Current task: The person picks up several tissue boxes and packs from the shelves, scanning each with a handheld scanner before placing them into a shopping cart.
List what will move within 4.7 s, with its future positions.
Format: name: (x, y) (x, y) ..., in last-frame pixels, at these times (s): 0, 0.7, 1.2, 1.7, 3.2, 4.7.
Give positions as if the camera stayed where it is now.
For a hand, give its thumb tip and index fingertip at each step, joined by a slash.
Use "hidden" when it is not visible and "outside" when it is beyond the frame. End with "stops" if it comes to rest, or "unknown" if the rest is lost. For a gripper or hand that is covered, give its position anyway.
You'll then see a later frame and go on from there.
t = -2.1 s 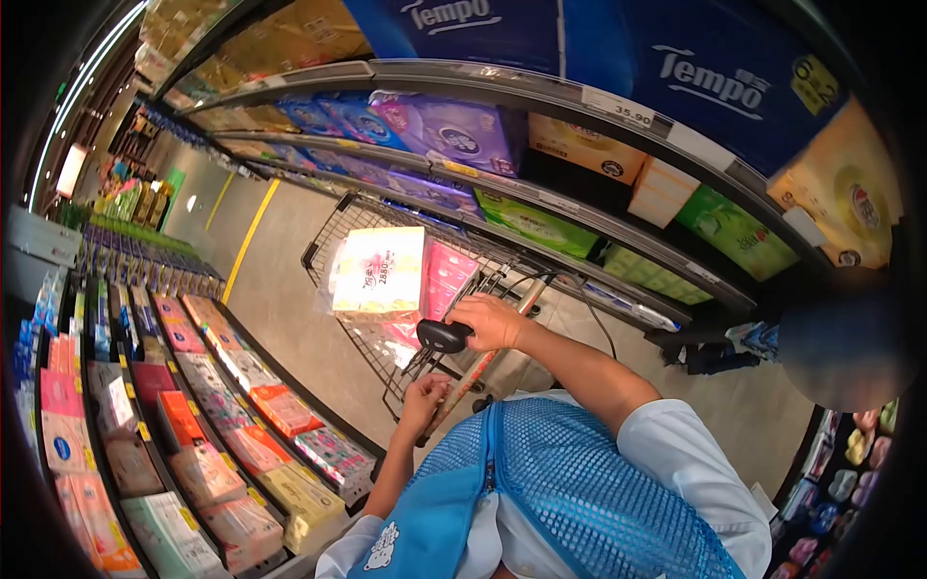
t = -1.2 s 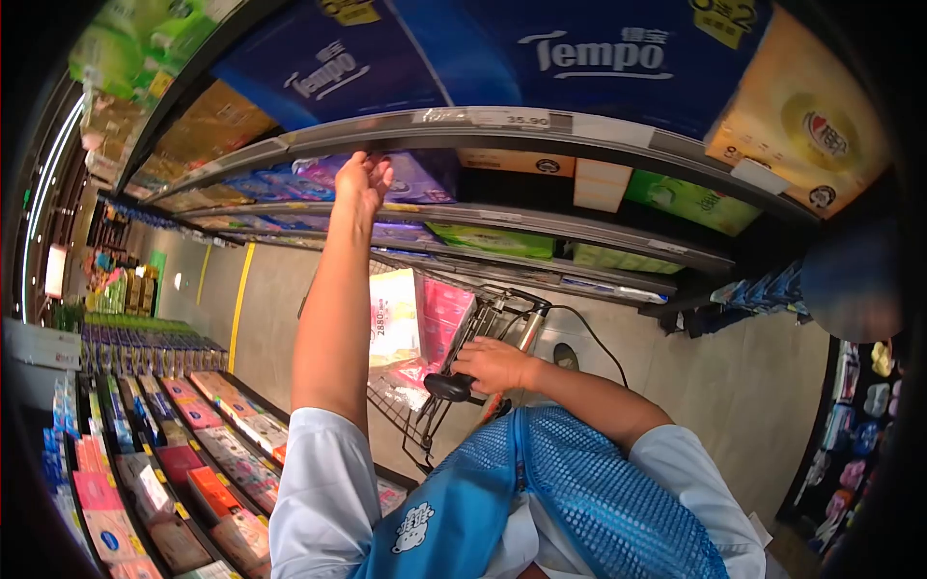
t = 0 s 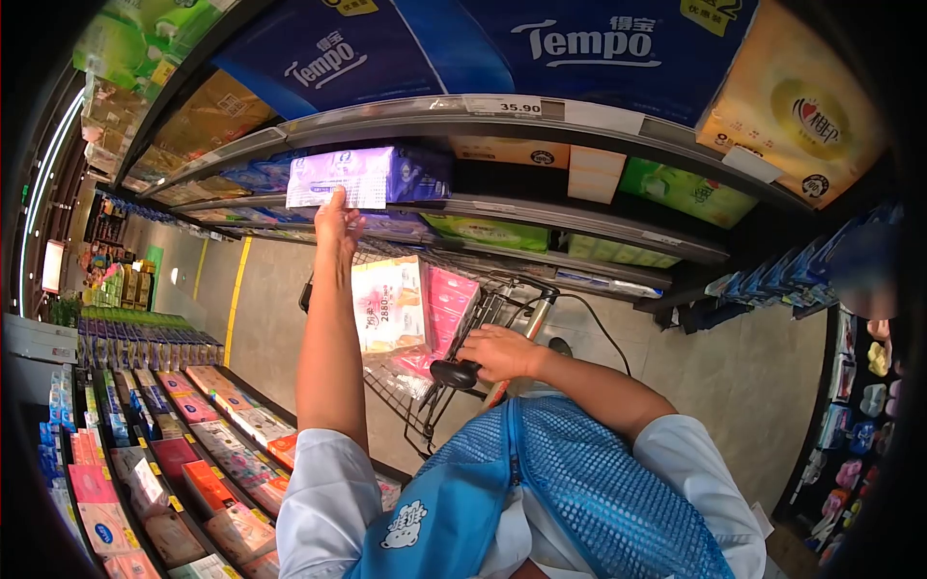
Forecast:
purple tissue multipack: (366, 175) (372, 213) (383, 230) (397, 305) (375, 315) (357, 363)
black handheld barcode scanner: (455, 373) (450, 373) (455, 372) (458, 376) (452, 368) (447, 347)
left hand: (339, 187)/(343, 195) (345, 276)/(338, 266) (372, 292)/(369, 293) (369, 368)/(365, 354) (378, 376)/(375, 373) (356, 424)/(357, 423)
right hand: (481, 374)/(463, 359) (478, 373)/(460, 362) (482, 372)/(465, 360) (480, 373)/(463, 363) (480, 368)/(460, 355) (471, 354)/(457, 337)

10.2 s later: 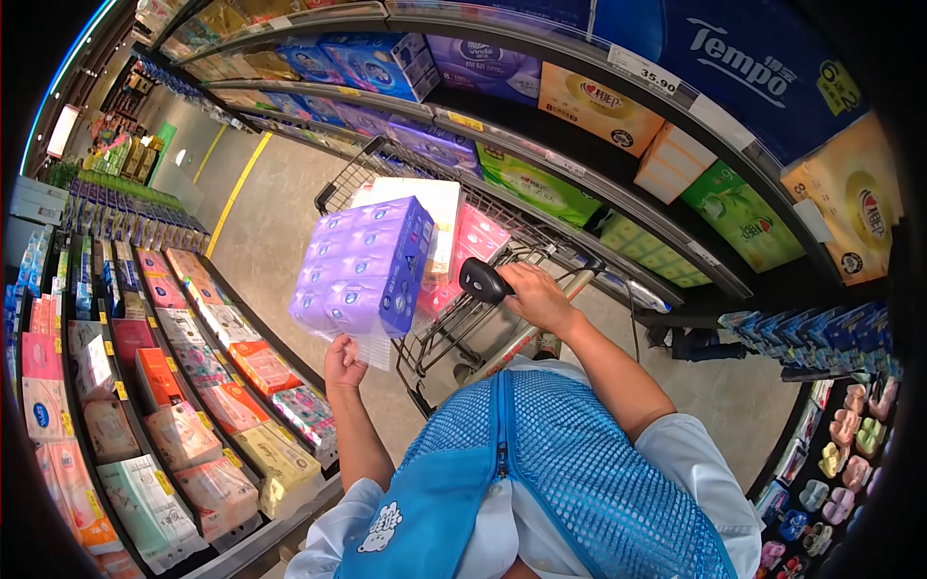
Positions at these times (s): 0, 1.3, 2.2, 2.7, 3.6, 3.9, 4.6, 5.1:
purple tissue multipack: (362, 265) (363, 264) (362, 264) (362, 263) (447, 112) (473, 77) (502, 79) (480, 80)
left hand: (345, 335)/(347, 332) (346, 337)/(349, 329) (347, 337)/(348, 331) (347, 336)/(349, 330) (394, 158)/(392, 155) (416, 87)/(422, 88) (478, 38)/(477, 54) (466, 77)/(455, 80)

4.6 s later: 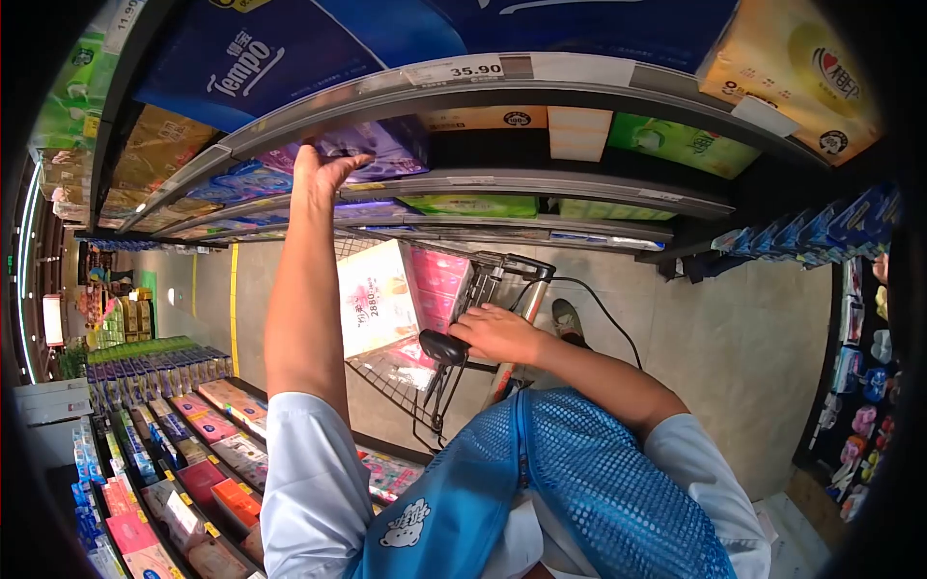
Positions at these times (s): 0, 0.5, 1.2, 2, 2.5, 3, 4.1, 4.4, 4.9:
purple tissue multipack: (355, 149) (339, 160) (345, 157) (332, 161) stops
white and yellow floral tissue pack: (372, 300) (372, 300) (372, 300) (372, 300) (348, 320) (359, 318) (340, 354) stops
left hand: (316, 119)/(332, 125) (330, 160)/(330, 159) (282, 153)/(311, 147) (385, 359)/(388, 359) (364, 327)/(377, 325) (369, 330)/(379, 335) (353, 351)/(359, 343) (354, 354)/(356, 352) (342, 360)/(353, 351)

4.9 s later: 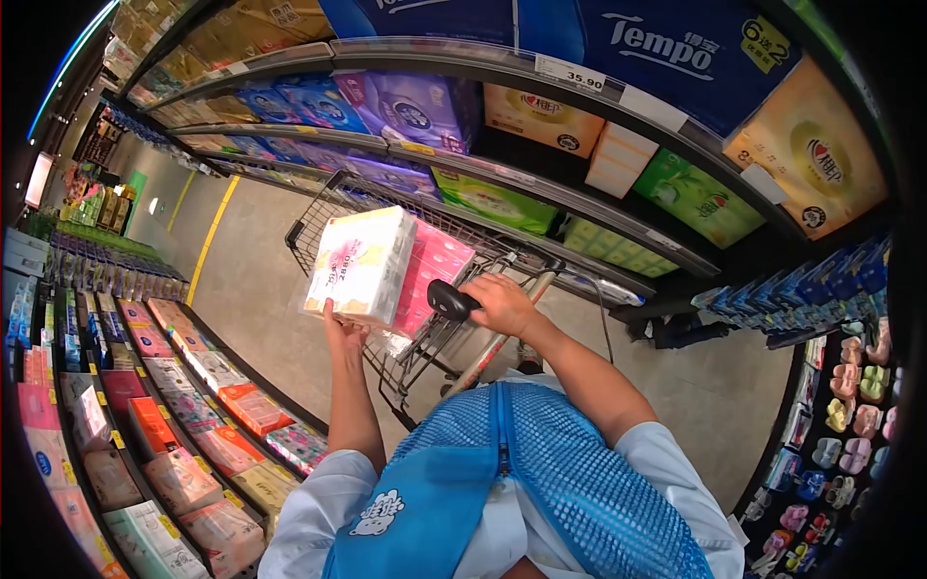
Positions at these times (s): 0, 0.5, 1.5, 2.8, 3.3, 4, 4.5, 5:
white and yellow floral tissue pack: (358, 265) (311, 295) (342, 294) (369, 280) stops
left hand: (329, 298)/(340, 296) (293, 330)/(295, 303) (326, 314)/(308, 340) (369, 288)/(377, 292) (368, 288)/(376, 292) (366, 290)/(375, 294) (364, 292)/(379, 297) (365, 285)/(373, 288)

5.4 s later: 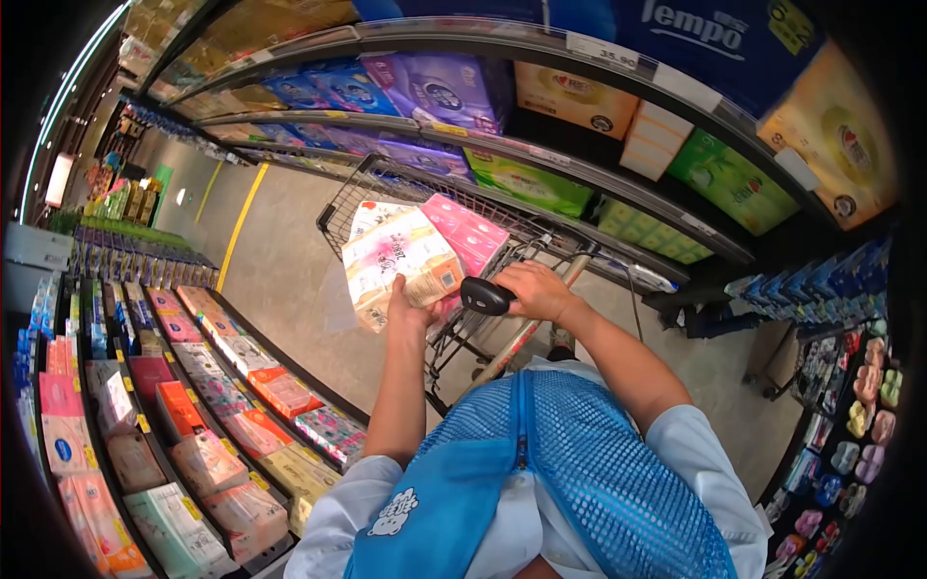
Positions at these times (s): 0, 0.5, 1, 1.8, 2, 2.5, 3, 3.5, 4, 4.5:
white and yellow floral tissue pack: (401, 265) (401, 271) (400, 267) (398, 265) (397, 265) (401, 272) (402, 270) (390, 264) (394, 259) (386, 278)
left hand: (400, 269)/(421, 274) (411, 282)/(421, 281) (404, 268)/(417, 264) (410, 264)/(418, 263) (409, 265)/(418, 264) (408, 283)/(418, 278) (409, 290)/(418, 294) (384, 272)/(405, 275) (389, 267)/(406, 267) (382, 314)/(402, 305)

